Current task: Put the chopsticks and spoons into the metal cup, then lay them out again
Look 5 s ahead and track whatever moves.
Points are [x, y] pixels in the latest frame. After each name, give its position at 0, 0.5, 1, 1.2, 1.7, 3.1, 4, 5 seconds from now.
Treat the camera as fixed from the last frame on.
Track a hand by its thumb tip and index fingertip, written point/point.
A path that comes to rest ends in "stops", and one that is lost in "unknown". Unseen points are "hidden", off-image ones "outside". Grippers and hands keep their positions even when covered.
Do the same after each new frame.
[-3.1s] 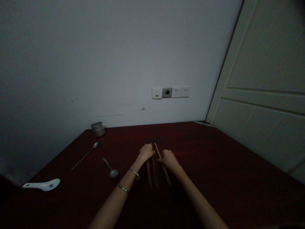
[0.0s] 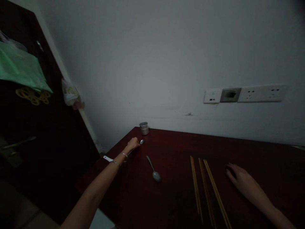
long-handled metal spoon: hidden [133, 150] [142, 138] [162, 132] [199, 150] [208, 145] [217, 163] [225, 184]
right hand: [226, 172]/[226, 166] [227, 171]/[226, 166] [228, 171]/[226, 166] [229, 170]/[226, 166] [229, 170]/[227, 165] [224, 155]/[222, 155] [215, 146]/[217, 146] [217, 165]/[219, 166]

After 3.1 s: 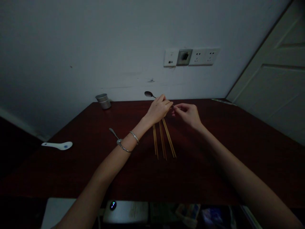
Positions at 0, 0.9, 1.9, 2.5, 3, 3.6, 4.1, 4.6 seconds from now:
long-handled metal spoon: [162, 101] [168, 116] [174, 131] [172, 132] stops
left hand: [171, 109]/[174, 105] [171, 109]/[172, 111] [158, 105]/[159, 108] [157, 106]/[158, 110] [158, 107]/[158, 111] [152, 104]/[154, 107] [115, 132]/[121, 131] [116, 141]/[117, 142]
right hand: [174, 107]/[173, 109] [168, 102]/[169, 103] [170, 119]/[171, 120] [168, 123]/[169, 122] [168, 123]/[169, 121] [175, 119]/[177, 123] [182, 121]/[181, 121] [182, 121]/[181, 121]

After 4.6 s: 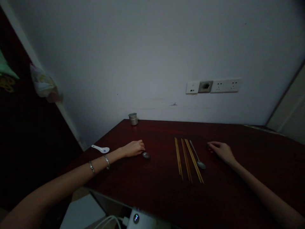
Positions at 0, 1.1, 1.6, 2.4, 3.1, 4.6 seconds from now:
short metal spoon: [144, 152] [180, 124] [185, 128] [189, 124] [190, 131] [201, 150]
left hand: [143, 152]/[144, 153] [182, 123]/[181, 123] [186, 126]/[185, 127] [190, 129]/[192, 123] [190, 128]/[190, 128] [180, 124]/[183, 130]
right hand: [208, 144]/[207, 145] [208, 143]/[205, 144] [202, 138]/[200, 137] [195, 130]/[196, 132] [192, 123]/[192, 124] [204, 153]/[204, 153]

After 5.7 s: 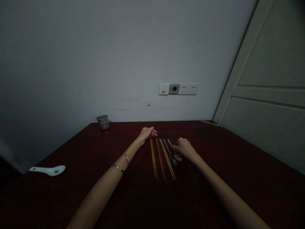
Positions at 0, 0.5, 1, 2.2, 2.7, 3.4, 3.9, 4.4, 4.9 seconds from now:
white ceramic soup spoon: [49, 170] [49, 170] [49, 170] [63, 161] [132, 144] [170, 146] [178, 141] [177, 145] [179, 146]
left hand: [154, 127]/[157, 133] [126, 123]/[128, 128] [43, 152]/[40, 155] [53, 152]/[50, 157] [127, 131]/[127, 133] [168, 130]/[168, 133] [139, 129]/[139, 132] [137, 131]/[138, 134] [136, 131]/[138, 134]
right hand: [172, 146]/[175, 148] [153, 142]/[156, 147] [124, 156]/[127, 160] [134, 151]/[135, 155] [147, 138]/[146, 138] [168, 138]/[167, 142] [177, 138]/[177, 140] [175, 141]/[176, 144] [177, 143]/[178, 145]

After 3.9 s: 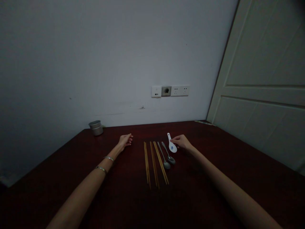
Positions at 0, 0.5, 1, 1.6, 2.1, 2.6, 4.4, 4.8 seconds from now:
white ceramic soup spoon: [172, 144] [171, 147] [173, 149] stops
metal cup: [96, 128] [96, 128] [96, 128] [96, 128] [96, 128] [96, 128] [98, 126] [111, 127]
left hand: [132, 133]/[133, 136] [130, 135]/[132, 139] [130, 135]/[132, 139] [130, 136]/[132, 139] [131, 136]/[132, 139] [131, 135]/[132, 139] [103, 124]/[94, 124] unknown
right hand: [171, 140]/[171, 143] [169, 144]/[170, 146] [171, 145]/[172, 148] [171, 146]/[173, 148] [173, 141]/[175, 145] [179, 143]/[179, 140] stops

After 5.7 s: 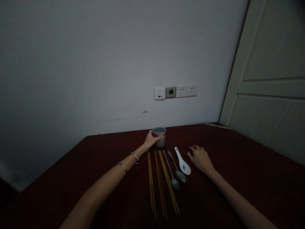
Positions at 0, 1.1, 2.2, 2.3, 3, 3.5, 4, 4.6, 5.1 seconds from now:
pair of light wooden chopsticks: [151, 181] [151, 181] [151, 182] [150, 180] [161, 158] [163, 157] stops
left hand: [163, 137]/[157, 131] [148, 157]/[146, 159] [153, 163]/[150, 163] [153, 161]/[149, 161] [162, 140]/[160, 143] [165, 142]/[163, 146] [164, 138]/[163, 139] stops
right hand: [189, 152]/[189, 148] [189, 152]/[189, 148] [189, 153]/[189, 149] [189, 152]/[189, 148] [163, 154]/[161, 150] [162, 155]/[159, 155] [163, 156]/[159, 155] [163, 157]/[160, 158] [164, 157]/[160, 159]

